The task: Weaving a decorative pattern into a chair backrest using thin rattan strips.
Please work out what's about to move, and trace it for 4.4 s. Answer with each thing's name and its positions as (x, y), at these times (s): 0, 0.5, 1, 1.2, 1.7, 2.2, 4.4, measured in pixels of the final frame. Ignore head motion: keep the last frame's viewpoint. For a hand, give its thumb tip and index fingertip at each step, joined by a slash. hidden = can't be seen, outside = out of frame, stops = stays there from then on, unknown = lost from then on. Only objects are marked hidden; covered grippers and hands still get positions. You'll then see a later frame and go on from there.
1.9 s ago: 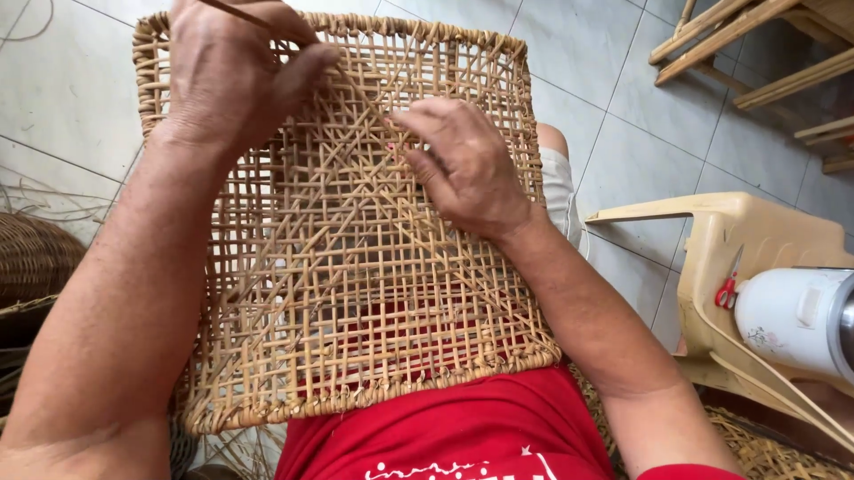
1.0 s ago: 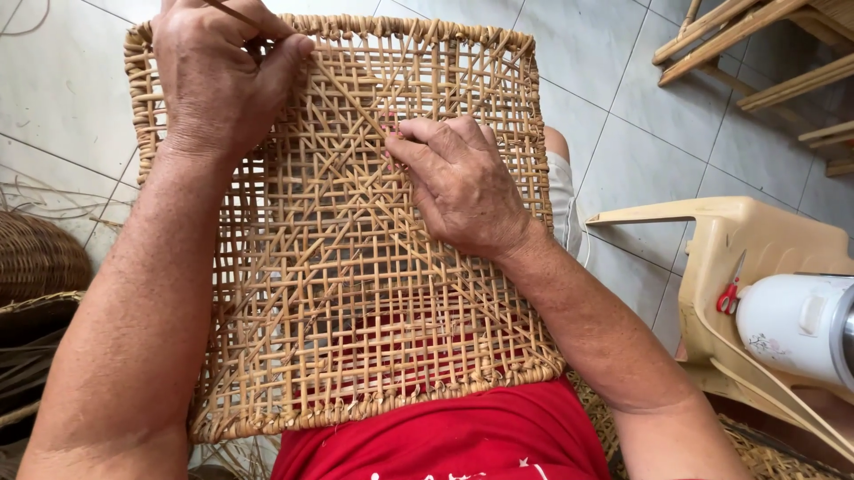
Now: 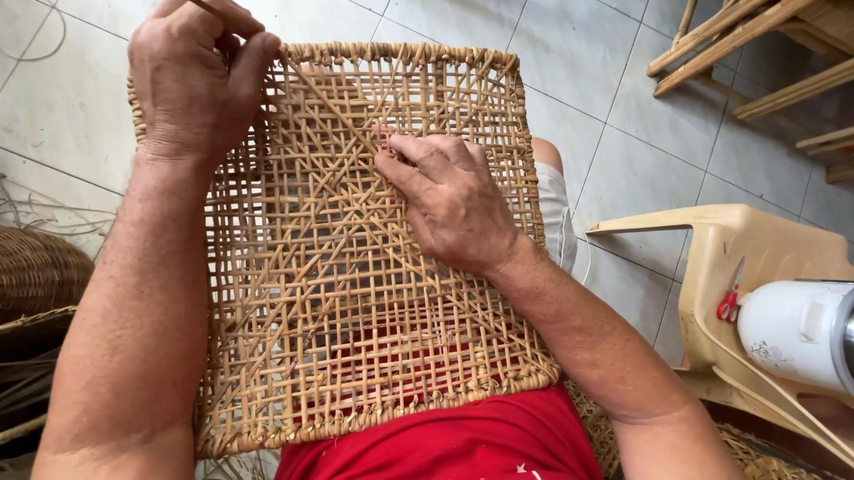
thin rattan strip: (283, 56) (279, 54) (281, 47) (327, 67) (362, 60) (352, 57) (344, 92)
left hand: (269, 35)/(254, 40) (265, 23)/(243, 48) (269, 6)/(265, 27) (317, 12)/(309, 52) (395, 93)/(376, 103) (387, 80)/(363, 97) (345, 48)/(335, 61)

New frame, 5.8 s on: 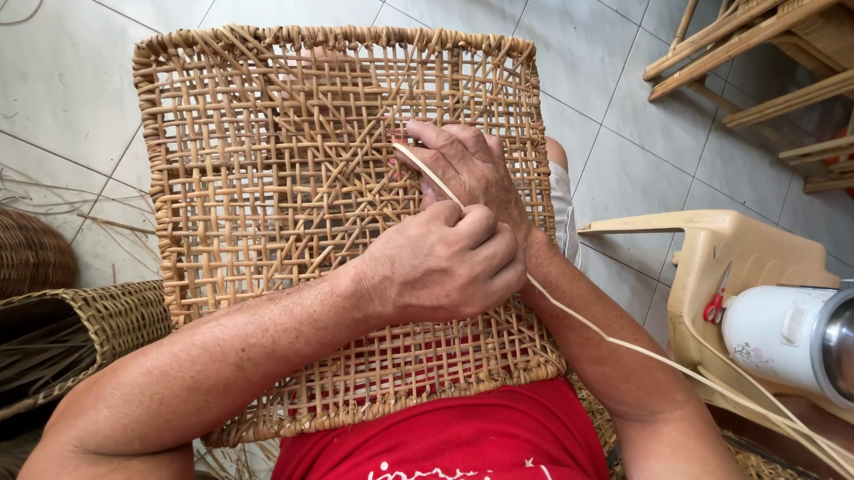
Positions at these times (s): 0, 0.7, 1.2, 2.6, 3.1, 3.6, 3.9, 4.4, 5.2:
thin rattan strip: (554, 301) (553, 302) (553, 300) (308, 45) (307, 58) (271, 75) (265, 77) (350, 60) (344, 87)
left hand: (509, 257)/(493, 265) (510, 258)/(493, 266) (510, 259)/(491, 269) (344, 77)/(331, 59) (344, 77)/(329, 64) (326, 96)/(319, 74) (329, 98)/(312, 77) (392, 82)/(362, 77) (351, 56)/(325, 68)
right hand: (423, 165)/(397, 149) (422, 168)/(396, 150) (419, 167)/(396, 149) (440, 181)/(407, 143) (458, 169)/(425, 142) (459, 176)/(424, 155) (456, 177)/(419, 162) (451, 177)/(410, 141) (438, 172)/(398, 146)

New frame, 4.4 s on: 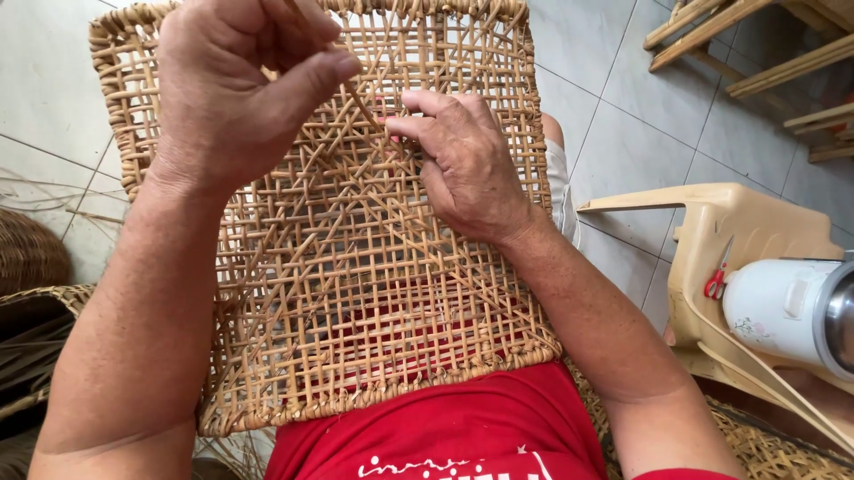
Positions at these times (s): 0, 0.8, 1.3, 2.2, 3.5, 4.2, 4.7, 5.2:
thin rattan strip: (314, 29) (314, 61) (325, 64) (419, 53) (329, 80) (532, 206) (551, 301) (567, 285)
left hand: (363, 53)/(327, 48) (320, 25)/(291, 40) (330, 21)/(303, 34) (393, 73)/(381, 69) (323, 48)/(300, 30) (438, 156)/(455, 125) (487, 238)/(482, 214) (487, 243)/(492, 222)
right hand: (436, 155)/(390, 118) (422, 151)/(377, 124) (422, 153)/(380, 124) (430, 164)/(384, 127) (418, 153)/(381, 129) (421, 148)/(407, 105) (503, 208)/(514, 145) (672, 341)/(670, 321)

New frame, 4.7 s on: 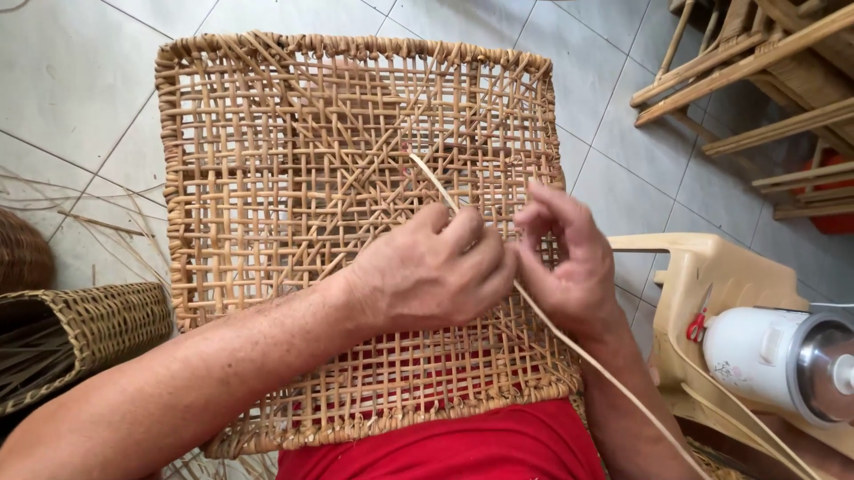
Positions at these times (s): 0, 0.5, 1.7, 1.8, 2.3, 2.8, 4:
thin rattan strip: (560, 336) (577, 320) (561, 209) (566, 212) (564, 222) (528, 190) (536, 194)
left hand: (501, 273)/(497, 250) (502, 277)/(507, 257) (474, 281)/(491, 271) (473, 284)/(491, 270) (478, 284)/(494, 268) (472, 284)/(499, 261) (472, 279)/(490, 270)
right hand: (515, 245)/(530, 189) (678, 378)/(676, 359) (453, 115)/(435, 96) (459, 111)/(437, 99) (461, 125)/(442, 134) (426, 90)/(419, 115) (410, 139)/(405, 154)

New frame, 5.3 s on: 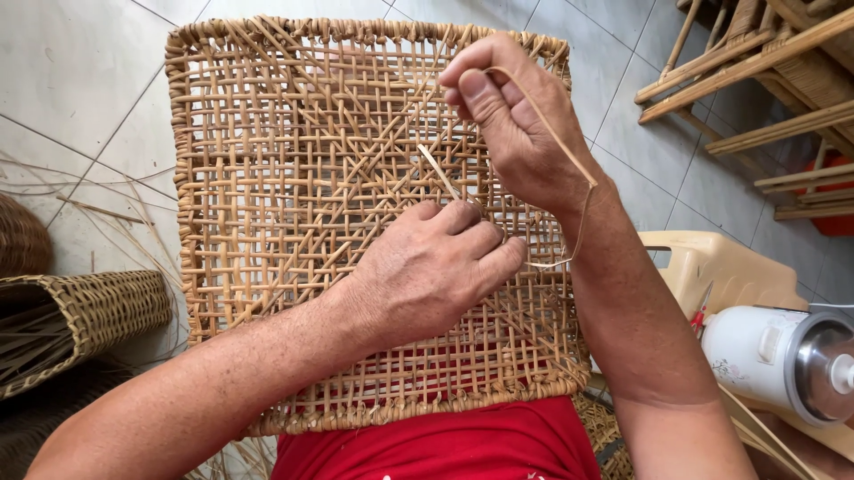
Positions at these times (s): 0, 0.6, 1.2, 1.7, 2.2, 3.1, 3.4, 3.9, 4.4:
woven rattan chair backrest: (386, 224) (385, 224) (385, 225) (381, 220) (391, 211) (393, 192) stops
thin rattan strip: (591, 187) (608, 204) (477, 139) (445, 166) (430, 186) (473, 251) (511, 270) (492, 243) (477, 228)
left hand: (491, 262)/(506, 254) (494, 264)/(513, 250) (414, 80)/(397, 69) (383, 96)/(353, 86) (377, 87)/(351, 81) (377, 123)/(346, 133) (407, 183)/(382, 187) (427, 228)/(406, 219) (415, 238)/(408, 224)
right hand: (466, 76)/(447, 86) (501, 48)/(470, 46) (517, 33)/(487, 22) (523, 50)/(495, 39) (512, 63)/(485, 49) (519, 56)/(493, 42) (517, 55)/(492, 41) (508, 59)/(485, 45) (508, 60)/(487, 44)

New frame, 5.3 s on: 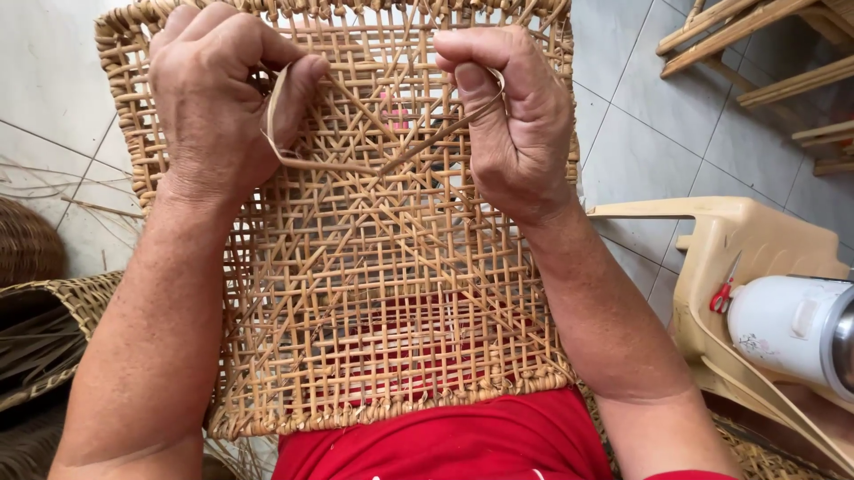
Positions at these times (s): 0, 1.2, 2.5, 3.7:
thin rattan strip: (374, 171) (380, 200) (556, 267) (564, 247)
left hand: (327, 49)/(286, 71) (321, 48)/(286, 60) (434, 226)/(443, 185) (438, 251)/(461, 205)
right hand: (468, 64)/(442, 45) (453, 69)/(430, 50) (485, 54)/(454, 42) (478, 60)/(447, 50)

